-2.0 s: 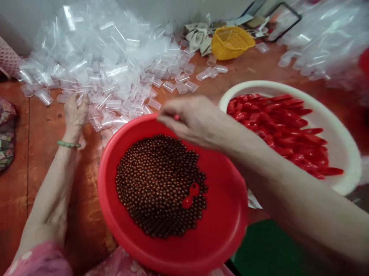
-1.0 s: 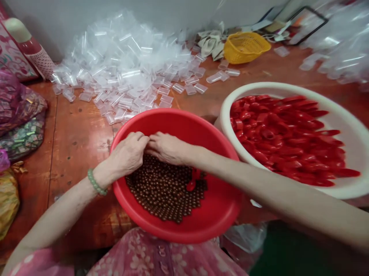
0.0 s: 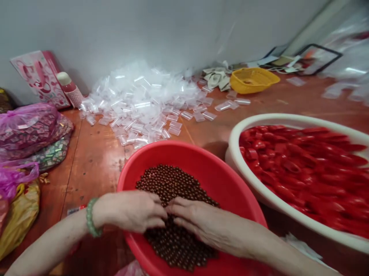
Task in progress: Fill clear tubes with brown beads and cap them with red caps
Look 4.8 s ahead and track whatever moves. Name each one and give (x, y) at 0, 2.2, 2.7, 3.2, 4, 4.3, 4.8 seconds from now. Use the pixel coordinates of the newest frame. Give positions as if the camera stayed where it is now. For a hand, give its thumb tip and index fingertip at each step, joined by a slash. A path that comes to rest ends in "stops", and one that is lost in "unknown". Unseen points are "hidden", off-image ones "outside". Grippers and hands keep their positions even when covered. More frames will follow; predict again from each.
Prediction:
red flip-top cap: (208, 217) (208, 217) (208, 217) (208, 217) (202, 234) (202, 187) (170, 187)

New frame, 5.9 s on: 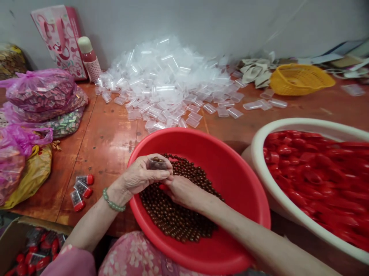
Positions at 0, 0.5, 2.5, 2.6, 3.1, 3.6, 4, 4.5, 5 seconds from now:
red flip-top cap: (164, 186) (184, 155) hidden hidden (167, 157) (179, 150) (163, 154) (167, 154) (181, 163)
left hand: (174, 175)/(170, 168) (172, 177)/(170, 172) (171, 175)/(171, 169) (171, 174)/(171, 169) (171, 171)/(171, 164) (166, 168)/(166, 159) (168, 179)/(167, 173) (166, 182)/(170, 174) (157, 178)/(171, 168)
right hand: (167, 189)/(162, 189) (169, 158)/(168, 162) unknown

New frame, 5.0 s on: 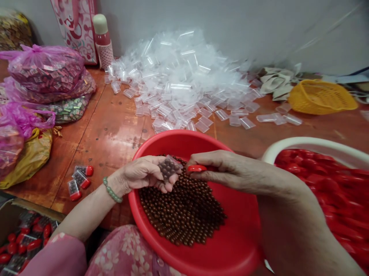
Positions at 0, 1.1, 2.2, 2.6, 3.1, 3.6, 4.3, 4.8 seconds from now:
clear plastic tube: (169, 168) (171, 168) (184, 194) (182, 196) (179, 202) (180, 202) (188, 233) outside
red flip-top cap: (197, 169) (192, 173) (198, 185) (187, 186) (183, 194) (185, 192) (197, 218) (151, 263)
left hand: (165, 180)/(180, 171) (197, 181)/(181, 169) (213, 213)/(197, 201) (214, 217)/(187, 208) (211, 225)/(177, 213) (208, 224)/(183, 220) (200, 211)/(194, 232) unknown
right hand: (191, 173)/(198, 182) (200, 152)/(195, 150) (203, 189)/(199, 180) (194, 192)/(185, 184) (187, 196)/(180, 192) (190, 199)/(185, 192) (177, 227)/(189, 210) (153, 273)/(149, 256)

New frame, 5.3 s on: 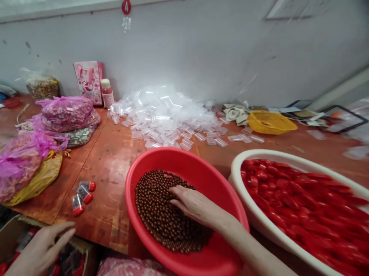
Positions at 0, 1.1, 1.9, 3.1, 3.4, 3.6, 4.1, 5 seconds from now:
clear plastic tube: hidden (138, 135) (168, 192) (168, 184) (167, 183) (168, 187) (166, 188) (162, 183)
handful of brown beads: hidden hidden (193, 173) (186, 183) (189, 178) (182, 172) hidden hidden
right hand: (174, 199)/(172, 199) (145, 200)/(151, 203) (199, 151)/(186, 162) (187, 173)/(184, 175) (184, 170)/(187, 168) (179, 163)/(182, 160) (181, 170)/(179, 169) (166, 186)/(174, 185)

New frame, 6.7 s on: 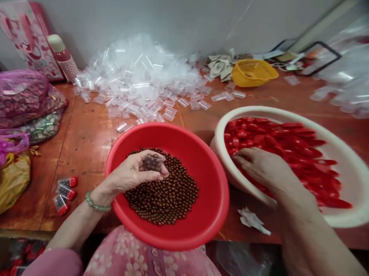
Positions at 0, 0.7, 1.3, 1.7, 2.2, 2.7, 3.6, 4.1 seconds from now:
clear plastic tube: (153, 163) (150, 172) (143, 179) (140, 179) (141, 178) (134, 170) (131, 165) (130, 168)
red flip-top cap: hidden (208, 161) (166, 177) (162, 178) (161, 177) (166, 178) (156, 166) (149, 174)
left hand: (167, 176)/(165, 162) (158, 184)/(165, 172) (148, 189)/(152, 181) (149, 194)/(156, 179) (149, 191)/(158, 175) (123, 148)/(148, 164) (144, 174)/(145, 164) (145, 174)/(145, 170)

